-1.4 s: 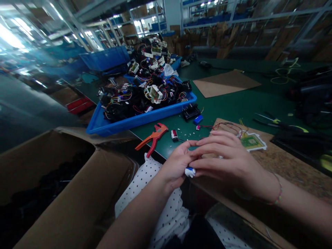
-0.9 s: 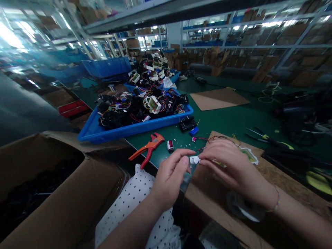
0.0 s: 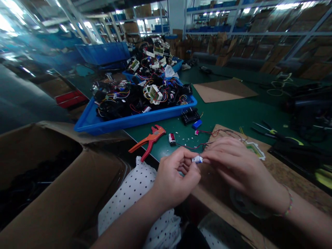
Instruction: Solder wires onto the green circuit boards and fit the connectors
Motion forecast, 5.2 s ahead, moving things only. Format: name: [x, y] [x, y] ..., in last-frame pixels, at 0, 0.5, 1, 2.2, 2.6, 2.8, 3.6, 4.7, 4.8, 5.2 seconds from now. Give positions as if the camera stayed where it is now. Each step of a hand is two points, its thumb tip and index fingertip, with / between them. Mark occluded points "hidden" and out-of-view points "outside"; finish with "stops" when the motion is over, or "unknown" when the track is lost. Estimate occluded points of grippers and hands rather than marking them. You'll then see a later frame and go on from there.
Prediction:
small blue battery pack with wires: [198, 160] [198, 160] [198, 162] [199, 162] [199, 162] [199, 162] [202, 166] [200, 168] [201, 167] [203, 167]
left hand: [198, 165]/[199, 161] [201, 161]/[200, 160] [196, 163]/[199, 160] [196, 162]/[201, 159] [200, 162]/[201, 160] [204, 164]/[202, 160] [200, 165]/[200, 165] [203, 169]/[195, 165] stops
right hand: [214, 162]/[202, 160] [215, 162]/[201, 159] [215, 163]/[202, 160] [216, 161]/[205, 158] [218, 164]/[205, 158] [220, 165]/[206, 160] [221, 170]/[207, 164] [232, 182]/[213, 174] [231, 180]/[212, 173] [227, 174]/[213, 167]

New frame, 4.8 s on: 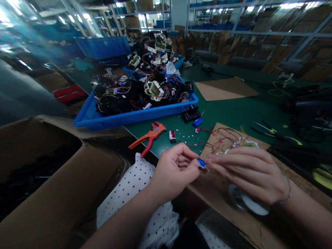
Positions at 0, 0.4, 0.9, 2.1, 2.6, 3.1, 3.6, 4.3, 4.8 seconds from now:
small blue battery pack with wires: [201, 164] [204, 163] [205, 162] [205, 156] [205, 162] [209, 143] [200, 130] [184, 144] [184, 144]
red, white and black 9V battery: [172, 136] [172, 136] [172, 136] [172, 136] [172, 136] [172, 136] [172, 137] [186, 155] [200, 157]
left hand: [203, 164]/[195, 161] [205, 167]/[198, 163] [200, 163]/[202, 161] [199, 163]/[203, 157] [193, 152]/[196, 159] [188, 151]/[181, 162] [171, 139]/[170, 135] [198, 158]/[183, 154] [200, 155]/[204, 161]
right hand: [231, 177]/[213, 169] [228, 170]/[214, 163] [227, 165]/[214, 161] [221, 158]/[209, 154] [221, 160]/[209, 158] [222, 148]/[213, 145] [216, 132]/[212, 123] [204, 165]/[193, 148] [206, 160]/[195, 146]

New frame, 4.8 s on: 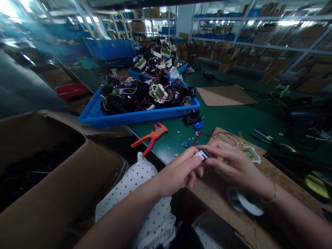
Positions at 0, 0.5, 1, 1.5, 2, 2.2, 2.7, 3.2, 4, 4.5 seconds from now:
left hand: [201, 155]/[205, 161] [196, 163]/[206, 164] [195, 162]/[204, 165] [201, 167]/[206, 166] [201, 168]/[206, 164] [202, 167]/[206, 164] [202, 168]/[205, 163] [200, 168]/[205, 164] [199, 162]/[204, 164] [201, 161]/[203, 163]
right hand: [207, 161]/[197, 147] [207, 166]/[196, 150] [208, 167]/[196, 150] [210, 167]/[197, 150] [211, 167]/[197, 151] [211, 167]/[197, 150] [210, 167]/[197, 149] [212, 167]/[196, 151] stops

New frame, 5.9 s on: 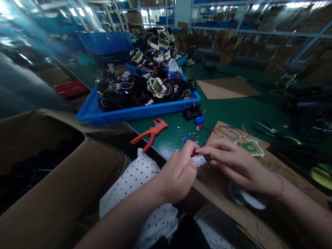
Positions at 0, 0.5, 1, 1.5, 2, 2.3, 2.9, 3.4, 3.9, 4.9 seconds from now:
left hand: [196, 159]/[202, 158] [195, 158]/[201, 157] [198, 159]/[203, 158] [200, 158]/[207, 157] [198, 156]/[204, 158] [195, 160]/[204, 159] [204, 163]/[205, 159] [200, 164]/[207, 164] [202, 167]/[206, 162] [199, 164]/[206, 162]

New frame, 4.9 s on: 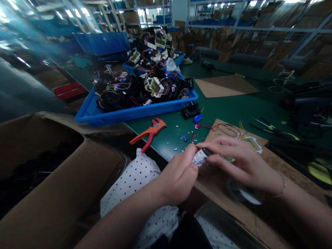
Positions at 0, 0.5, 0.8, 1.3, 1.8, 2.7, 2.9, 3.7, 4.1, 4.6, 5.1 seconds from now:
left hand: [196, 161]/[204, 160] [194, 160]/[204, 160] [197, 157]/[205, 157] [195, 161]/[202, 156] [200, 159]/[206, 162] [194, 163]/[203, 168] [196, 163]/[205, 166] [201, 163]/[205, 164] [199, 167]/[204, 167] [204, 167]/[205, 168] [205, 167]/[206, 168]
right hand: [212, 159]/[197, 146] [212, 161]/[196, 148] [213, 160]/[197, 149] [213, 161]/[198, 150] [212, 156]/[200, 144] [212, 160]/[198, 148] [213, 159]/[200, 148] [212, 160]/[199, 149] [211, 161]/[198, 151] stops

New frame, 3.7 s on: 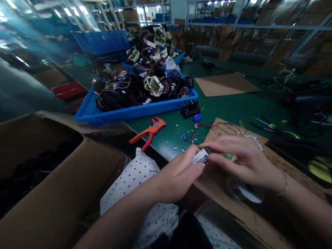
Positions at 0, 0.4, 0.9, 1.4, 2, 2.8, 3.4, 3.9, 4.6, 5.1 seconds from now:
red, white and black 9V battery: [201, 157] [201, 158] [201, 159] [202, 159] [202, 161] [203, 160] [202, 161] [201, 161] [192, 152] [181, 140]
left hand: [201, 162]/[205, 163] [198, 166]/[204, 166] [204, 166]/[205, 167] [204, 165]/[206, 167] [200, 169]/[205, 167] [203, 165]/[208, 169] [205, 168]/[206, 167] [200, 170]/[205, 169] [168, 127]/[172, 127] [156, 122]/[156, 131]
right hand: [211, 158]/[199, 148] [210, 160]/[198, 150] [211, 160]/[198, 150] [211, 160]/[199, 151] [211, 159]/[198, 150] [212, 161]/[199, 151] [212, 160]/[199, 151] [211, 160]/[198, 151] [203, 152]/[195, 147] [186, 136]/[186, 136]

